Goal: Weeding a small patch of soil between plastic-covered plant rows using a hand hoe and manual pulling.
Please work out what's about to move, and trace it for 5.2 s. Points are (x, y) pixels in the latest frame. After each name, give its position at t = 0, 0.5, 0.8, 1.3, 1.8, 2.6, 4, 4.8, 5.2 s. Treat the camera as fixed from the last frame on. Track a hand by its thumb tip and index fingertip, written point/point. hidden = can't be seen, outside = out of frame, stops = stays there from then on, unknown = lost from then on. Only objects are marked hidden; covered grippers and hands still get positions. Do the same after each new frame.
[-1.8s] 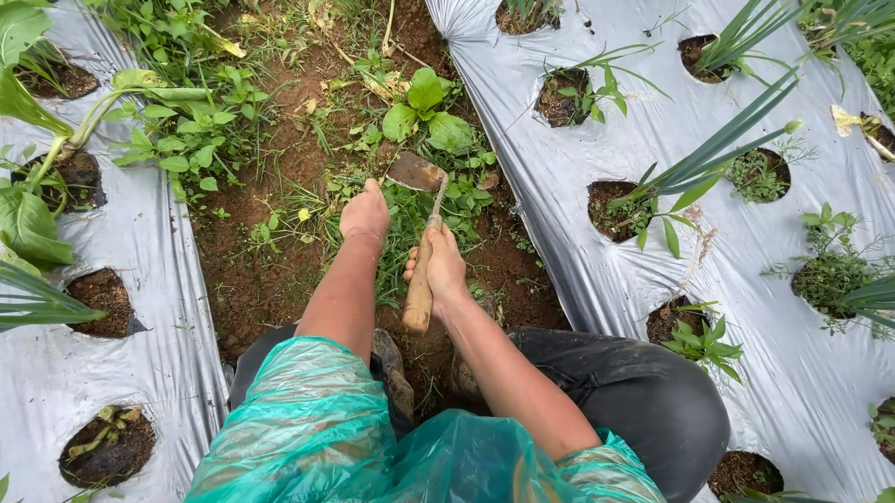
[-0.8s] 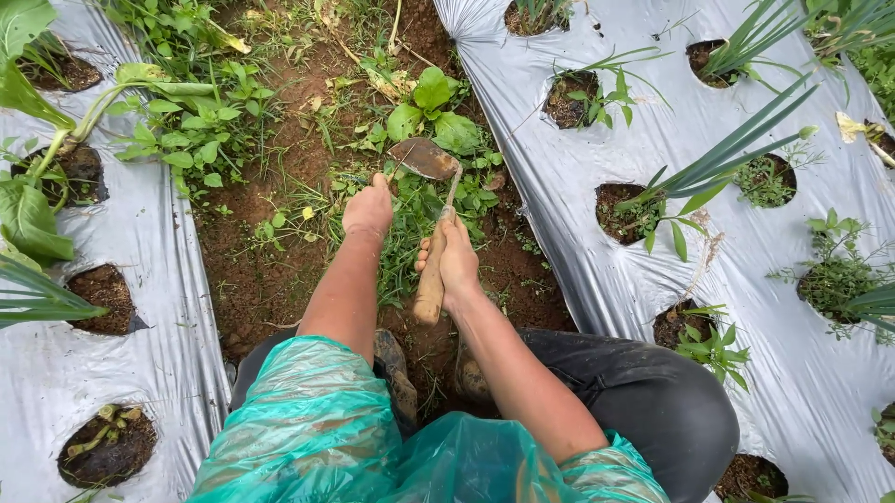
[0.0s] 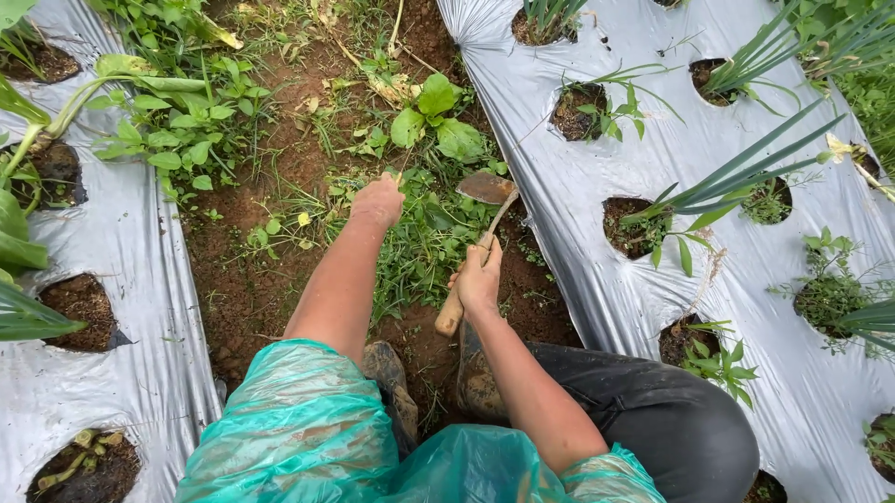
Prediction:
hand hoe with wooden handle: (484, 245) (476, 222) (465, 219) (425, 246) (461, 217) (442, 228) (463, 219) (431, 242) (458, 224)
left hand: (403, 194)/(386, 180) (411, 228)/(397, 217) (411, 213)/(398, 202) (405, 197)/(395, 192) (419, 231)/(414, 209) (407, 223)/(405, 211) (408, 228)/(397, 216) stops
right hand: (473, 249)/(493, 240) (454, 236)/(481, 220) (453, 227)/(474, 215) (418, 262)/(433, 247) (447, 228)/(472, 214) (433, 237)/(449, 227) (455, 232)/(472, 218) (426, 252)/(437, 240) (449, 236)/(466, 226)

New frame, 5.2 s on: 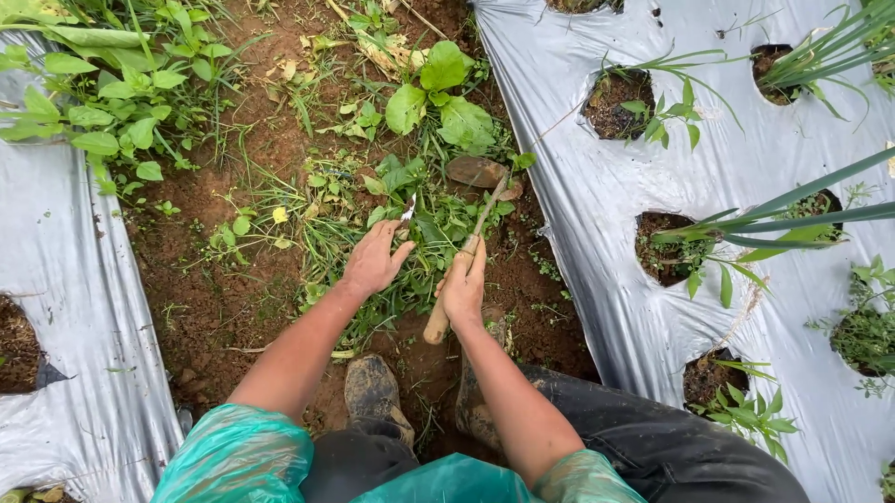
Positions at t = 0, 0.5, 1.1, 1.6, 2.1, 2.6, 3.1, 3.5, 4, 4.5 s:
hand hoe with wooden handle: (473, 242) (408, 297) (444, 272) (420, 292) (431, 291) (451, 269) (470, 286) (473, 296) (498, 286) (449, 317)
small knife with pale handle: (404, 224) (404, 224) (384, 250) (355, 243) (354, 262) (353, 280) stops
left hand: (412, 243)/(398, 225) (391, 278)/(374, 263) (381, 263)/(370, 251) (352, 255)/(349, 249) (364, 264)/(357, 253) (394, 255)/(376, 232) (409, 266)/(398, 252) (421, 289)/(416, 281) (420, 298)/(421, 289) (419, 299)/(424, 288)
right hand: (463, 258)/(481, 242) (401, 311)/(416, 287) (435, 294)/(451, 264) (416, 307)/(427, 283) (426, 304)/(441, 283) (445, 282)/(459, 261) (456, 297)/(476, 279) (462, 300)/(479, 287) (487, 288)/(500, 279) (438, 315)/(450, 303)

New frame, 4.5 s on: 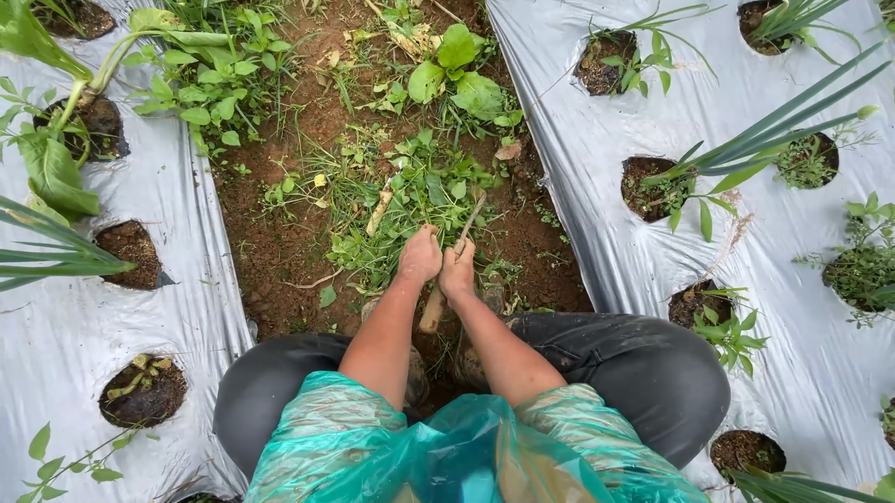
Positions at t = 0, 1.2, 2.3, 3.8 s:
hand hoe with wooden handle: (457, 251) (433, 262) (439, 264) (482, 209)
left hand: (432, 237)/(438, 231) (407, 224)/(414, 221) (418, 225)/(427, 220) (419, 229)/(427, 224)
right hand: (447, 248)/(459, 242) (432, 253)/(439, 247) (439, 258)/(448, 250) (474, 211)/(486, 200)

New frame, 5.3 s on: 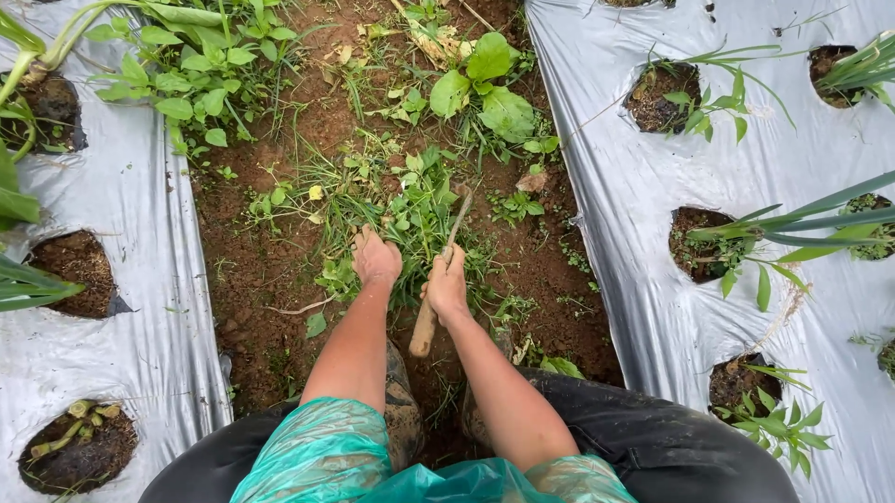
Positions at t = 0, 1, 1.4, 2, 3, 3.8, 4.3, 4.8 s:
hand hoe with wooden handle: (445, 258) (482, 282) (429, 298) (415, 285) (375, 207) (413, 172) (445, 231) (456, 314)
small knife with pale handle: hidden (380, 222) (390, 234) (329, 231) (293, 247) (312, 264) stops
bunch of pulled green weeds: (414, 224) (414, 224) (414, 224) (414, 224) (414, 224) (414, 224) (413, 238) (426, 250)
left hand: (387, 243)/(374, 234) (383, 246)/(371, 229) (406, 239)/(377, 240) (332, 248)/(325, 247) (299, 256)/(284, 256) (358, 258)/(347, 283) (393, 238)/(373, 284) (402, 233)/(378, 277)
right hand: (441, 256)/(447, 248) (475, 281)/(491, 274) (427, 292)/(438, 284) (414, 280)/(421, 272) (372, 212)/(368, 190) (407, 174)/(404, 150) (440, 231)/(435, 211) (442, 294)/(437, 274)

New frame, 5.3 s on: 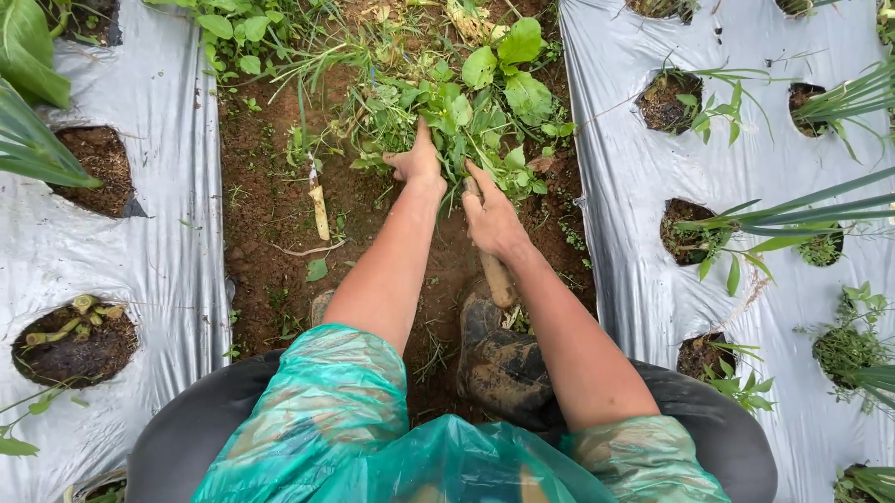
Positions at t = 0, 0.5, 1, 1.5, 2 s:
hand hoe with wooden handle: (478, 217) (518, 200) (548, 243) (541, 231) (525, 224)
bunch of pulled green weeds: (441, 126) (460, 66) (487, 102) (500, 100) (472, 79)
left hand: (429, 117)/(389, 156) (432, 56)/(380, 117) (477, 112)/(424, 149) (482, 114)/(446, 145) (437, 90)/(412, 119)
right hand: (470, 193)/(466, 164) (502, 166)/(495, 118) (537, 217)/(530, 178) (521, 202)/(520, 155) (501, 200)/(502, 143)

